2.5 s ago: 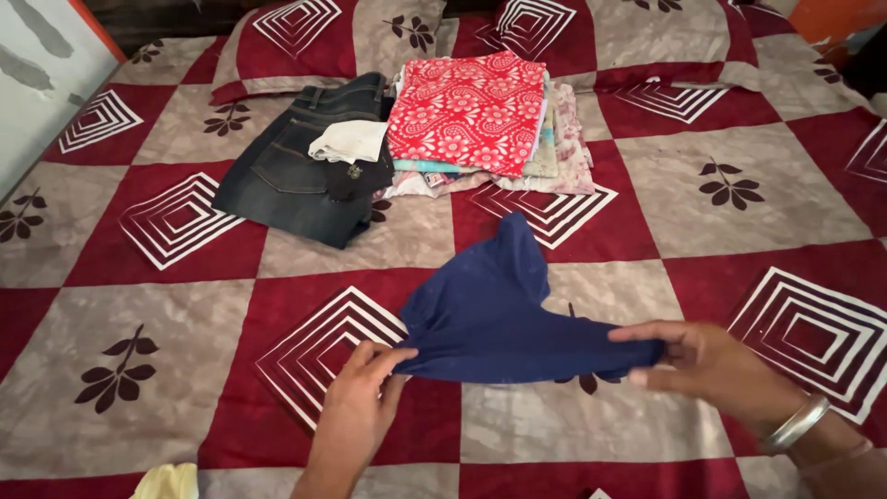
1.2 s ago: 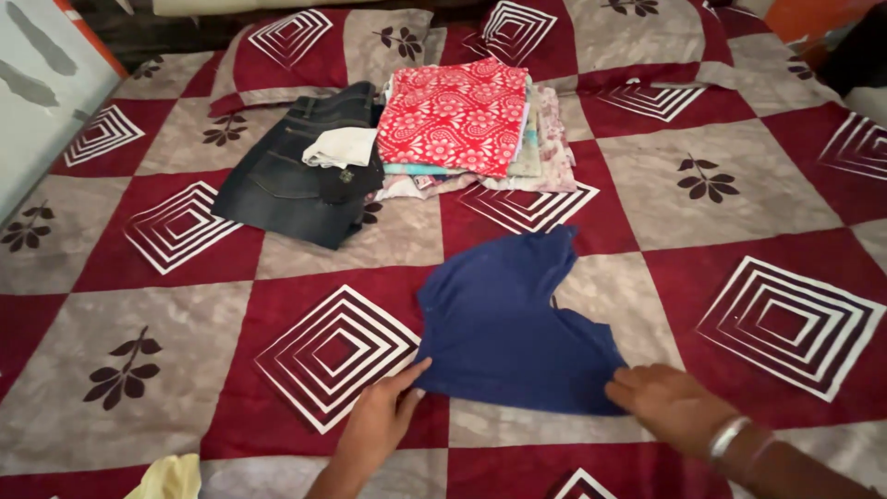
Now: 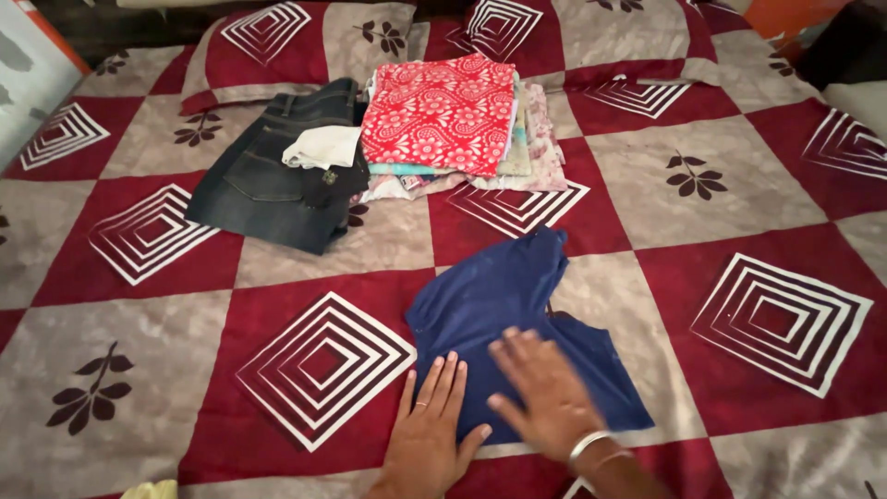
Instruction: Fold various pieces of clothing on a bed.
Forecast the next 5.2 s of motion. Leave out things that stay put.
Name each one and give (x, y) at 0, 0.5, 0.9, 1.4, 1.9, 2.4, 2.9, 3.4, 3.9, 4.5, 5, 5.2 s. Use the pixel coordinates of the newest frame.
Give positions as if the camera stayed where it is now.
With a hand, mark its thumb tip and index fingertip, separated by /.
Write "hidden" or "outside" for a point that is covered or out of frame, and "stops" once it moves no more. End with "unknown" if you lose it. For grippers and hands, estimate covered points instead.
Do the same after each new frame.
navy blue shorts: (510, 333) (507, 345) (509, 343) (518, 345) (512, 335) (524, 364) (543, 375) (528, 381) (534, 382) (539, 369) (529, 333) (518, 322)
left hand: (488, 430)/(459, 364) (503, 444)/(449, 349) (503, 448)/(442, 343) (460, 368)/(448, 342) (438, 351)/(426, 329) (436, 323)/(420, 278) (444, 322)/(446, 308) (433, 414)/(433, 405) (437, 442)/(443, 418) (416, 385)/(418, 368) (396, 358)/(400, 343) (393, 380)/(404, 360)
right hand: (494, 400)/(499, 342) (559, 340)/(593, 295) (498, 359)/(497, 304) (541, 221)/(564, 208) (531, 224)/(523, 199) (626, 365)/(615, 349) (642, 346)/(640, 340) (645, 414)/(626, 407) (648, 438)/(633, 409) (662, 392)/(649, 371) (655, 328)/(651, 309) (639, 355)/(638, 338)

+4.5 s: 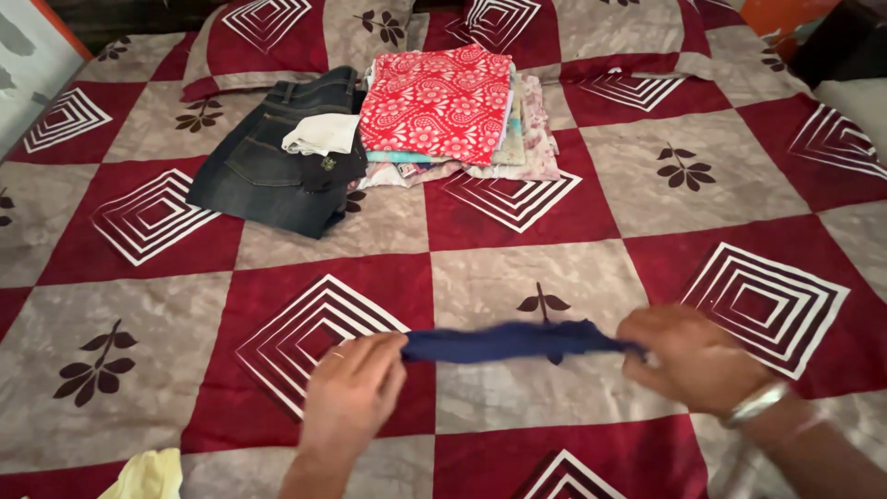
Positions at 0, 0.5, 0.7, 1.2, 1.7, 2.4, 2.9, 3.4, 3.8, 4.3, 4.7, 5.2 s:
navy blue shorts: (516, 341) (506, 305) (497, 297) (501, 340) stops
left hand: (399, 354)/(400, 338) (379, 328)/(383, 313) (377, 350)/(388, 332) (410, 390)/(412, 383) (439, 386)/(426, 335) (446, 401)/(424, 328) (442, 370)/(424, 337) (408, 345)/(394, 335) (406, 342)/(399, 316) (408, 353)/(421, 329) (417, 373)/(422, 323) (422, 380)/(419, 319)
right hand: (631, 363)/(620, 344) (624, 302)/(621, 284) (609, 327)/(608, 312) (618, 369)/(592, 356) (530, 377)/(538, 328) (564, 322)/(579, 279) (578, 299)/(588, 292) (582, 288)/(595, 287) (567, 304)/(576, 282) (572, 295)/(583, 283) (577, 285)/(598, 273) (579, 320)/(614, 304)

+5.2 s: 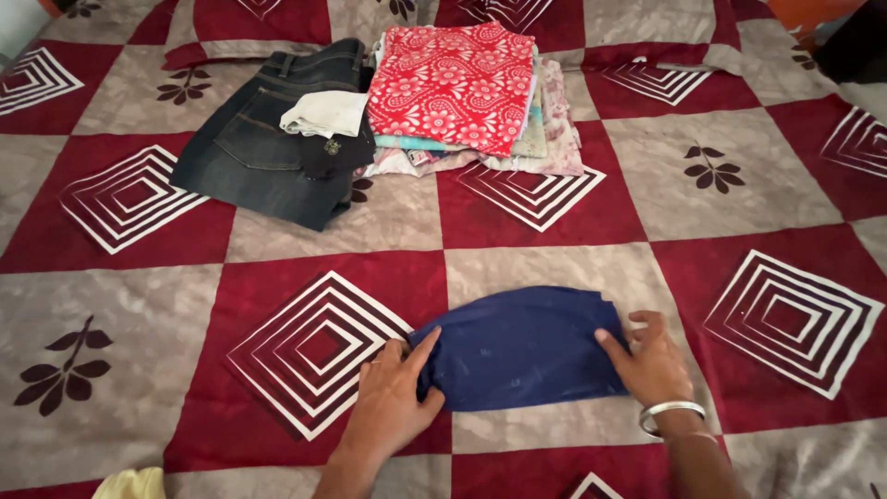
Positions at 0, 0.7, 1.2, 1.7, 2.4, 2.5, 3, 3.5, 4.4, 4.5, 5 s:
right hand: (602, 331)/(639, 315) (611, 356)/(632, 335) (615, 373)/(638, 352) (598, 312)/(603, 301) (457, 360)/(459, 316) (430, 375)/(426, 329) (568, 352)/(607, 308) (616, 362)/(643, 367) (586, 337)/(599, 315) (602, 312)/(626, 292) (612, 290)/(618, 289)

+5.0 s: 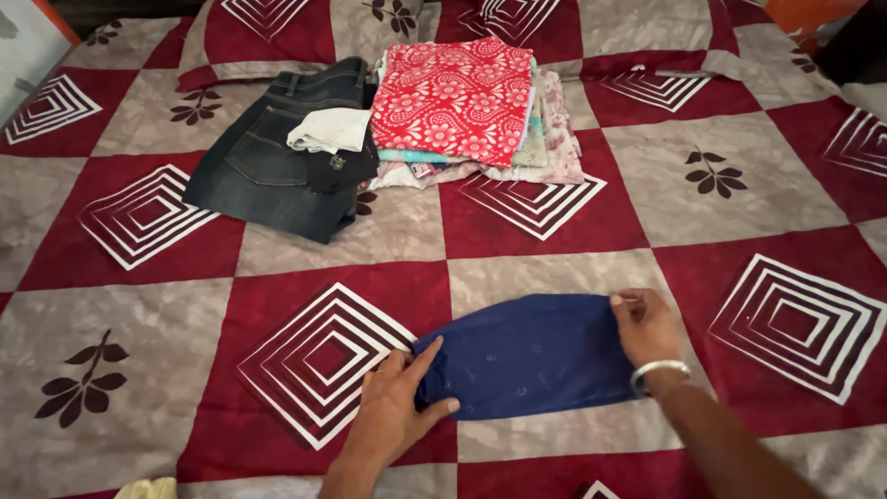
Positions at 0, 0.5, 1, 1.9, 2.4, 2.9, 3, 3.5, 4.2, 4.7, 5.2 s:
navy blue shorts: (529, 356) (536, 353) (524, 356) (535, 356) (539, 355) (586, 350) (579, 348) (577, 354) (525, 348) (499, 352) (490, 367)
left hand: (455, 406)/(439, 334) (461, 426)/(440, 334) (453, 382)/(425, 324) (443, 357)/(418, 352) (452, 348)/(432, 354) (609, 326)/(568, 309) (630, 338)/(589, 318) (537, 346)/(521, 324) (493, 348)/(473, 344) (483, 369)/(464, 331) (501, 386)/(463, 317)
right hand: (613, 297)/(620, 296) (470, 385)/(483, 324) (556, 354)/(593, 305) (489, 434)/(504, 374) (491, 434)/(519, 368) (518, 427)/(540, 381) (540, 420)/(563, 387) (630, 348)/(670, 343) (563, 315)/(585, 314) (486, 355)/(494, 309) (489, 333)/(511, 288)

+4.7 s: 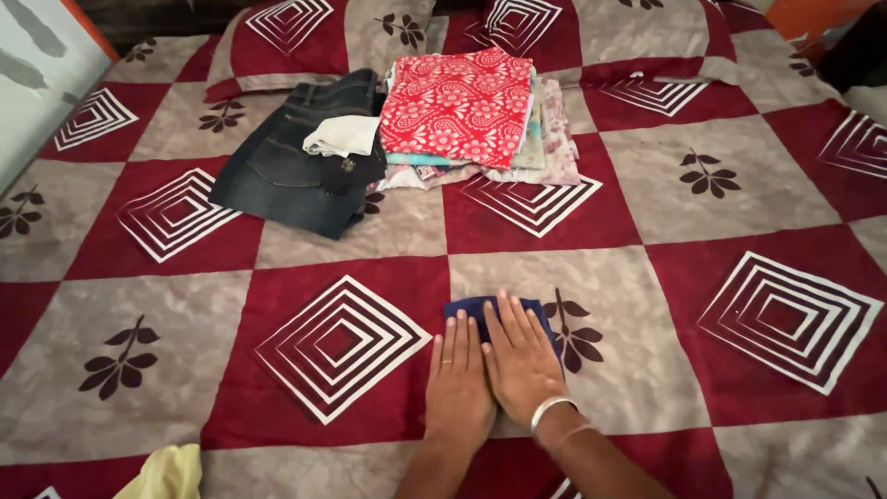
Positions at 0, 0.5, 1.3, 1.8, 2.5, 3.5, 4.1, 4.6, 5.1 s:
left hand: (484, 360)/(467, 324) (501, 377)/(466, 311) (511, 426)/(459, 318) (509, 425)/(458, 316) (515, 342)/(489, 301) (518, 345)/(495, 303) (513, 380)/(481, 336) (490, 329)/(460, 294) (463, 332)/(448, 341)
right hand: (487, 345)/(494, 303) (491, 327)/(513, 286) (488, 349)/(517, 300) (504, 370)/(523, 320) (518, 384)/(530, 334) (526, 377)/(534, 332) (527, 377)/(535, 333) (528, 375)/(538, 329) (527, 373)/(550, 326)

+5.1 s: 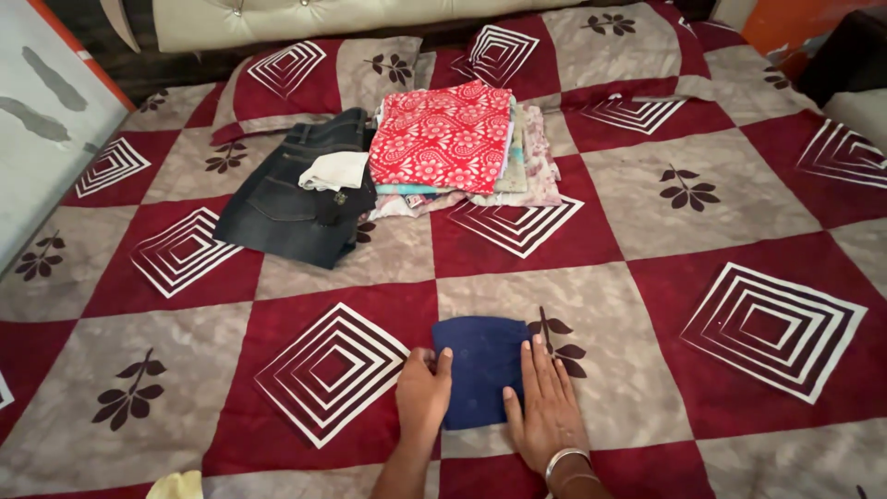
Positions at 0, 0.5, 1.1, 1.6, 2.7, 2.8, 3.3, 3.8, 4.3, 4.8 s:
navy blue shorts: (482, 370) (436, 295) (481, 357) (478, 360) stops
left hand: (447, 351)/(434, 360) (462, 304)/(449, 301) (492, 370)/(474, 326) (468, 363)/(438, 322) (434, 309)/(424, 314) (438, 310)/(428, 313) (431, 351)/(417, 334) (444, 307)/(414, 281) (500, 351)/(486, 309) (501, 361)/(484, 321)

